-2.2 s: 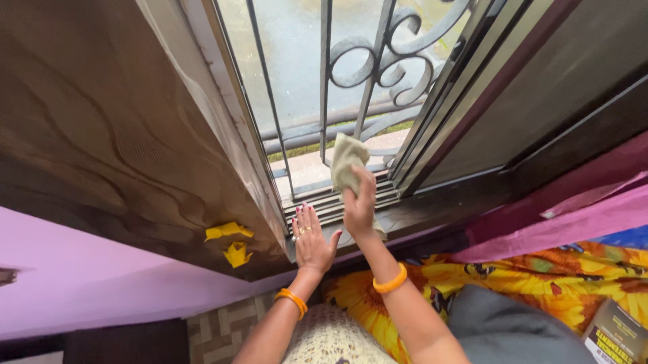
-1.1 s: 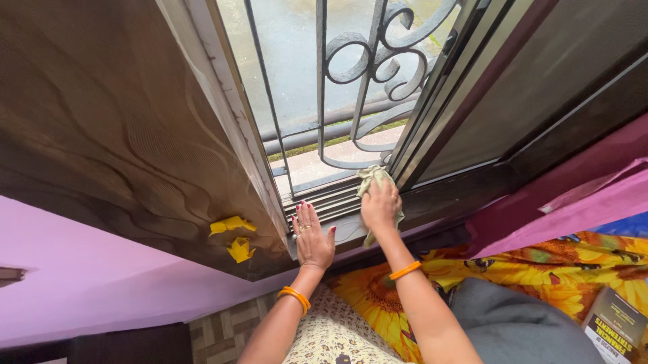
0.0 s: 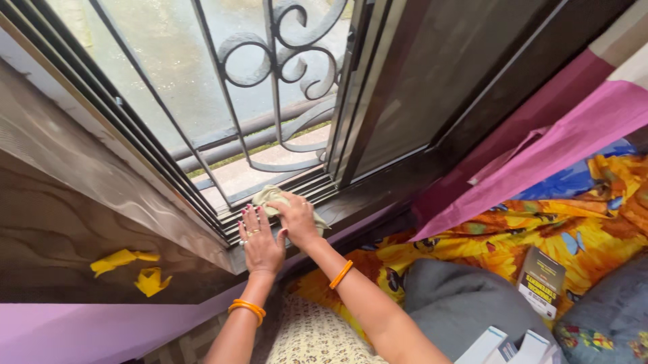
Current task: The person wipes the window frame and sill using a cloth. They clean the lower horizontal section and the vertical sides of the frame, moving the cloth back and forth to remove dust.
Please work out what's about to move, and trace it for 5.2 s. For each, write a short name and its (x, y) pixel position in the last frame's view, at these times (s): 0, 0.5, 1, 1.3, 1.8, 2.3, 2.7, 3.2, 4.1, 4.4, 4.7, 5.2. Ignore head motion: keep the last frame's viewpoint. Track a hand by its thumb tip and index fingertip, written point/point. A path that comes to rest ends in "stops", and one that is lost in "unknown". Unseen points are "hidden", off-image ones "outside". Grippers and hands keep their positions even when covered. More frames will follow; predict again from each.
pale green cleaning cloth: (274, 201) (390, 185) (381, 185) (367, 191) (428, 166) (397, 172) (359, 200) (372, 183) (341, 212) (323, 224) (328, 232) (394, 182)
left hand: (287, 228)/(258, 206) (334, 231)/(322, 195) (338, 226)/(331, 193) (339, 228)/(330, 194) (339, 227)/(330, 193) (339, 228)/(331, 196) (336, 230)/(323, 196) (328, 231)/(313, 198) (337, 252)/(337, 238) (310, 225)/(318, 221) (317, 222)/(326, 217) (343, 230)/(334, 200)
right hand: (283, 213)/(274, 200) (397, 183)/(404, 173) (368, 197)/(371, 185) (373, 198)/(377, 189) (418, 158)/(433, 145) (387, 187)/(390, 174) (372, 201)/(370, 190) (369, 198)/(366, 184) (354, 211)/(343, 199) (335, 230)/(329, 219) (337, 236)/(339, 213) (389, 189)/(400, 180)

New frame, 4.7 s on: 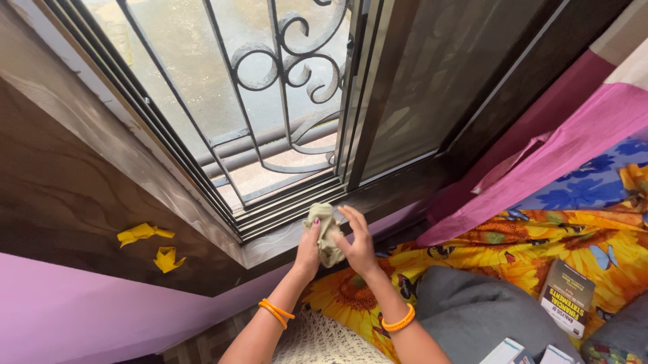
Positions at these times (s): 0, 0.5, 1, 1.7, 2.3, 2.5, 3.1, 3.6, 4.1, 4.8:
pale green cleaning cloth: (326, 232) (394, 185) (435, 159) (343, 208) (438, 162) (407, 173) (372, 194) (439, 158) (368, 190) (451, 154)
left hand: (316, 221)/(326, 218) (341, 230)/(334, 200) (333, 227)/(333, 199) (337, 230)/(332, 194) (335, 228)/(330, 193) (336, 228)/(330, 194) (334, 229)/(325, 192) (333, 227)/(326, 192) (336, 226)/(329, 190) (338, 226)/(331, 192)
right hand: (335, 235)/(337, 213) (389, 191)/(400, 182) (421, 162)/(431, 153) (344, 217)/(342, 206) (424, 164)/(435, 154) (397, 182)/(404, 171) (372, 205)/(380, 193) (422, 158)/(436, 149) (358, 202)/(362, 191) (440, 162)/(447, 149)

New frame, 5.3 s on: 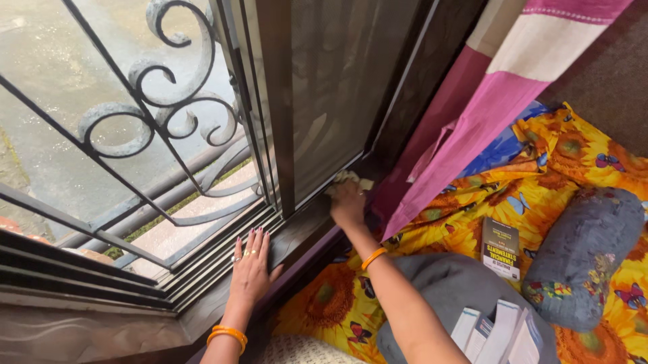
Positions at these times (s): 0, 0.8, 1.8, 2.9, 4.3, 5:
pale green cleaning cloth: (348, 183) (262, 230) (248, 223) (242, 226) (235, 161) (253, 240)
left hand: (281, 264)/(264, 231) (264, 282)/(227, 247) (263, 283)/(222, 249) (261, 282)/(224, 246) (260, 281)/(228, 248) (263, 275)/(237, 250)
right hand: (334, 197)/(336, 186) (264, 248)/(260, 229) (247, 240)/(244, 222) (241, 245)/(235, 232) (251, 193)/(238, 184) (259, 248)/(257, 226)

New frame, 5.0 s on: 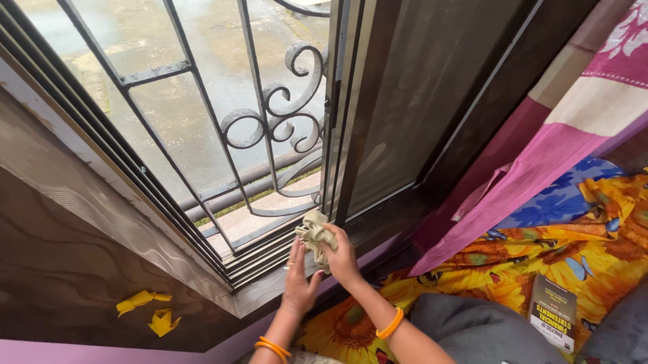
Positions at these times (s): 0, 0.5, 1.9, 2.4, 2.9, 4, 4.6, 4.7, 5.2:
pale green cleaning cloth: (317, 236) (311, 178) (321, 206) (327, 153) (322, 210) (321, 211) (329, 157) (327, 174) (320, 213)
left hand: (320, 269)/(302, 242) (323, 198)/(313, 182) (340, 220)/(325, 204) (350, 175)/(332, 153) (341, 219)/(325, 206) (338, 218)/(327, 211) (354, 179)/(331, 159) (350, 187)/(329, 173) (335, 221)/(326, 218)
right hand: (321, 243)/(322, 225) (343, 232)/(345, 215) (323, 235)/(340, 213) (318, 234)/(337, 206) (324, 237)/(334, 213) (326, 233)/(349, 212) (322, 236)/(341, 211) (322, 235)/(339, 208) (326, 237)/(347, 216)

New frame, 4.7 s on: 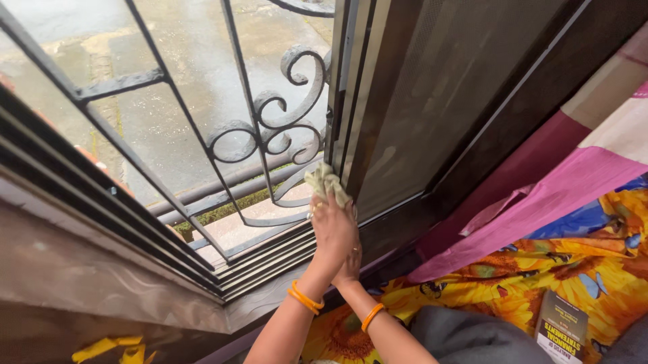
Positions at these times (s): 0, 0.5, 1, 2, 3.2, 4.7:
pale green cleaning cloth: (326, 185) (318, 222) (341, 166) (318, 199) (320, 244) (345, 223)
left hand: (350, 200)/(328, 184) (334, 232)/(324, 228) (359, 196)/(331, 168) (332, 219)/(310, 197) (331, 252)/(316, 236) (334, 279)/(318, 241)
right hand: (319, 247)/(338, 219) (323, 247)/(347, 226) (323, 249)/(349, 226) (319, 251)/(345, 227) (346, 253)/(352, 235) (343, 238)/(336, 229)

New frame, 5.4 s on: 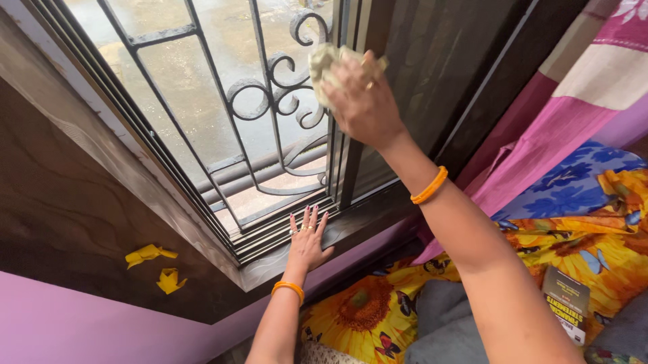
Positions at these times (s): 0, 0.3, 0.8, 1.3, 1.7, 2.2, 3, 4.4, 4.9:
pale green cleaning cloth: (336, 73) (331, 123) (325, 155) (331, 173) outside (348, 51) outside outside outside
left hand: (334, 249)/(325, 212) (333, 248)/(323, 210) (333, 248)/(324, 212) (333, 249)/(324, 213) (332, 251)/(322, 215) (335, 237)/(323, 201) (348, 164)/(358, 136) (344, 171)/(353, 144) (344, 174)/(354, 147)
right hand: (330, 103)/(327, 89) (326, 142)/(324, 133) (321, 173)/(320, 163) (324, 188)/(315, 182) outside (340, 80)/(333, 71) outside outside outside

